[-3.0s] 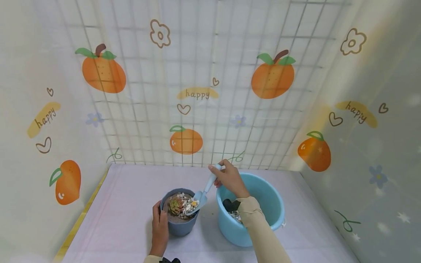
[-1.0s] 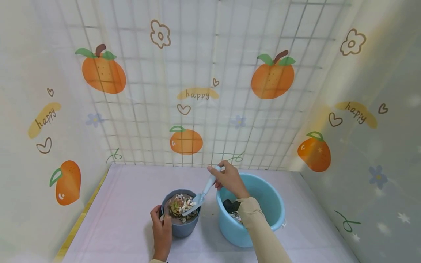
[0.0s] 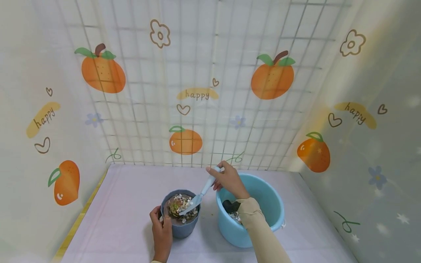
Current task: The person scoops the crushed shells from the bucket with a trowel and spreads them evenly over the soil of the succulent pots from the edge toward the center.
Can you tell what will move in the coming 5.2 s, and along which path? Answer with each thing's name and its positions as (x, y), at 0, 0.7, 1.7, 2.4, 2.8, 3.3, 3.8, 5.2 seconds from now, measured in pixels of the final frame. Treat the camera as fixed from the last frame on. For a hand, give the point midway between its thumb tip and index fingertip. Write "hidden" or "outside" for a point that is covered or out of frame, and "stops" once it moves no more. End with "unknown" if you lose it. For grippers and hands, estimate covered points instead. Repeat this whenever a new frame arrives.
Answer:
light blue plastic trowel: (201, 195) (200, 195) (200, 194) (202, 192) (203, 188) (215, 177) (240, 174) (239, 195)
left hand: (179, 207) (179, 207) (179, 207) (179, 207) (179, 203) (197, 191) (223, 192) (239, 197)
right hand: (224, 168) (224, 168) (225, 166) (227, 165) (228, 162) (246, 152) (273, 153) (252, 174)

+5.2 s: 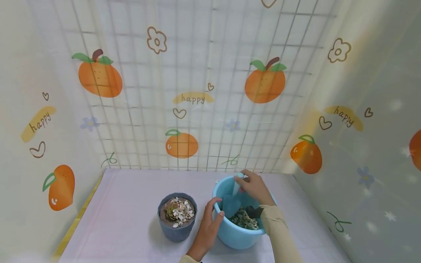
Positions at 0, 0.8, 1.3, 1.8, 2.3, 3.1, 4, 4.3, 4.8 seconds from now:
light blue plastic trowel: (234, 197) (233, 200) (233, 207) (233, 207) (233, 206) (234, 202) (240, 197) stops
right hand: (247, 175) (247, 183) (247, 189) (245, 190) (245, 183) (251, 171) (260, 165) stops

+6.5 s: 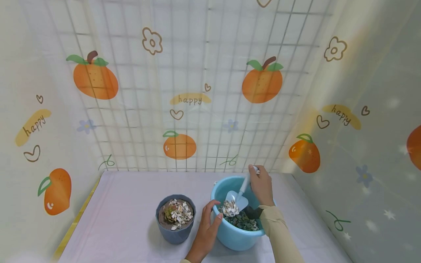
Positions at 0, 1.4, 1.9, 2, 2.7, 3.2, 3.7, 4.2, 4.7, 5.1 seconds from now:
light blue plastic trowel: (240, 194) (226, 183) (204, 185) (201, 186) (193, 193) (191, 195) stops
left hand: (233, 202) (212, 191) (187, 187) (183, 187) (176, 198) stops
right hand: (261, 164) (252, 157) (232, 159) (229, 160) (219, 165) (215, 167) (214, 168) (213, 169) stops

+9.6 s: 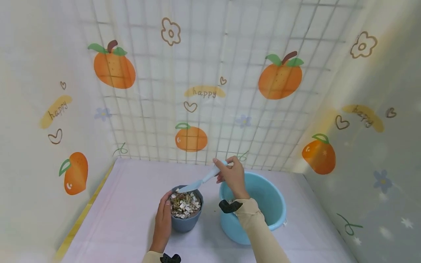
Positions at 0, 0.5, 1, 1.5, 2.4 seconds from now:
light blue plastic trowel: (201, 181) (225, 168) (249, 176) (253, 187) (244, 204)
left hand: (185, 192) (189, 185) (222, 185) (242, 194) (246, 197)
right hand: (232, 160) (260, 152) (283, 159) (282, 167) (260, 186)

